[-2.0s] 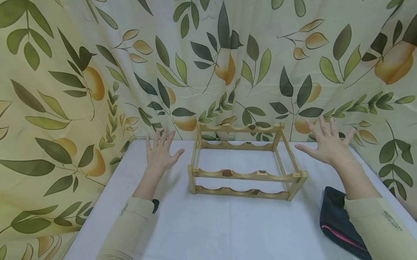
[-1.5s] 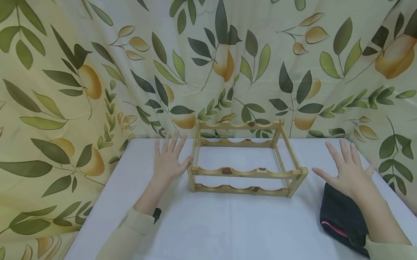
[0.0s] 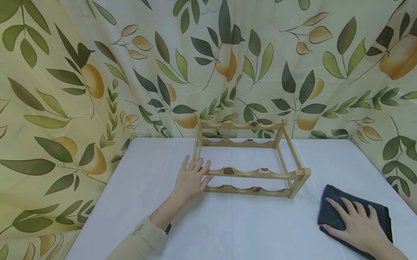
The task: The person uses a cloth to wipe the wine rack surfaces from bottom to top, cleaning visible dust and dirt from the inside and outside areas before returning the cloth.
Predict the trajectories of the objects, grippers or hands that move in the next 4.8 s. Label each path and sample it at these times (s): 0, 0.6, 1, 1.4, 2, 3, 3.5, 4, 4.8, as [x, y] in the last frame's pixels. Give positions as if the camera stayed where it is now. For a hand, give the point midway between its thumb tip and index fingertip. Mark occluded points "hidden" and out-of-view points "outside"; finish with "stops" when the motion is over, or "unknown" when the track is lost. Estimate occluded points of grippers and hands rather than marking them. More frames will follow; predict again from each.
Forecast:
dark blue cloth: [354, 218] [357, 218] [356, 218] [319, 215] [275, 193] [268, 190] stops
right hand: [331, 210] [334, 210] [336, 211] [304, 211] [262, 196] [256, 193] [261, 191] [257, 198] [256, 195]

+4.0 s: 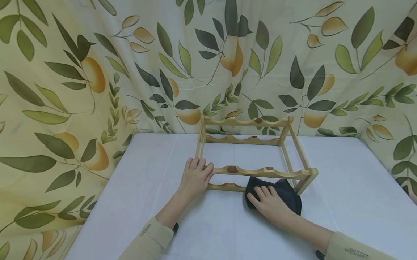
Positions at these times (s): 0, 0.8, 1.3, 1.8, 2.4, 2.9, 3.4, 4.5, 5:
dark blue cloth: [274, 196] [274, 195] [285, 206] [257, 183] [247, 172] [247, 172] [245, 184] [251, 181] [257, 178]
right hand: [261, 198] [261, 194] [271, 205] [243, 183] [229, 174] [231, 172] [230, 182] [236, 178] [241, 176]

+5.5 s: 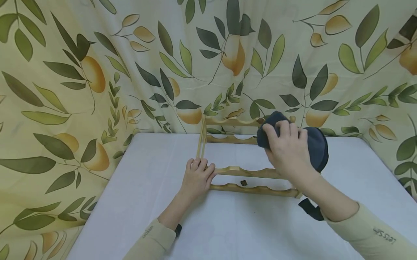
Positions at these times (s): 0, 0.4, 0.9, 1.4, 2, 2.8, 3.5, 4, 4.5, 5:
dark blue cloth: [293, 141] [292, 120] [277, 129] [276, 129] [276, 130] [272, 129] [272, 130] [270, 130] [273, 131] [275, 133]
right hand: [272, 138] [274, 116] [262, 122] [261, 127] [262, 131] [259, 131] [256, 131] [257, 132] [257, 131] [261, 129]

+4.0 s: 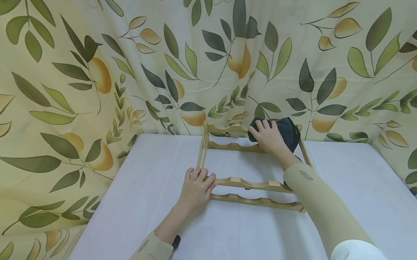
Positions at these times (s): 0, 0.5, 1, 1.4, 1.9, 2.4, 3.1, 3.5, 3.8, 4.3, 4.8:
dark blue cloth: [276, 134] [278, 135] [280, 136] [275, 127] [288, 112] [312, 127] [339, 151] [348, 159] [347, 160] [343, 158] [339, 157]
wooden wine rack: [253, 165] [253, 165] [254, 165] [254, 165] [249, 166] [246, 168] [247, 168] [247, 169] [244, 169] [240, 173] [240, 174]
left hand: [222, 180] [222, 180] [222, 180] [222, 180] [223, 183] [228, 195] [208, 179] [208, 183] [211, 191] [225, 206] [238, 214]
right hand: [262, 136] [262, 134] [265, 133] [262, 125] [272, 108] [292, 120] [311, 152] [319, 160] [318, 157] [317, 154] [315, 153]

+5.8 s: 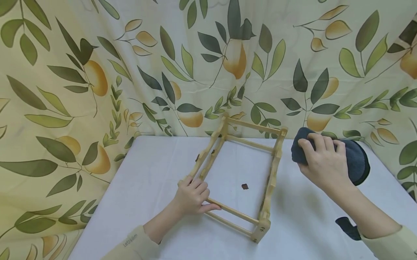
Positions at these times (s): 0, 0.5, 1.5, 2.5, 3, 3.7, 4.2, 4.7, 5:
left hand: [218, 200] [232, 204] [226, 201] [227, 208] [225, 206] [245, 218] [246, 207] [214, 168] [214, 170]

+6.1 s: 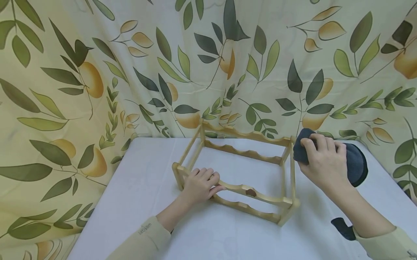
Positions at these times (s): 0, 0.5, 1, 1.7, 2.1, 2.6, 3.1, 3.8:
dark blue cloth: [330, 157] [328, 157] [331, 159] [332, 162] [330, 166] [328, 171] [318, 180] [302, 193]
wooden wine rack: [237, 170] [240, 165] [240, 164] [240, 164] [240, 164] [241, 164] [249, 163] [255, 162]
left hand: [227, 182] [237, 180] [227, 177] [211, 180] [211, 180] [212, 179] [221, 179] [227, 179]
right hand: [310, 150] [309, 151] [310, 153] [310, 157] [309, 161] [306, 167] [297, 176] [283, 189]

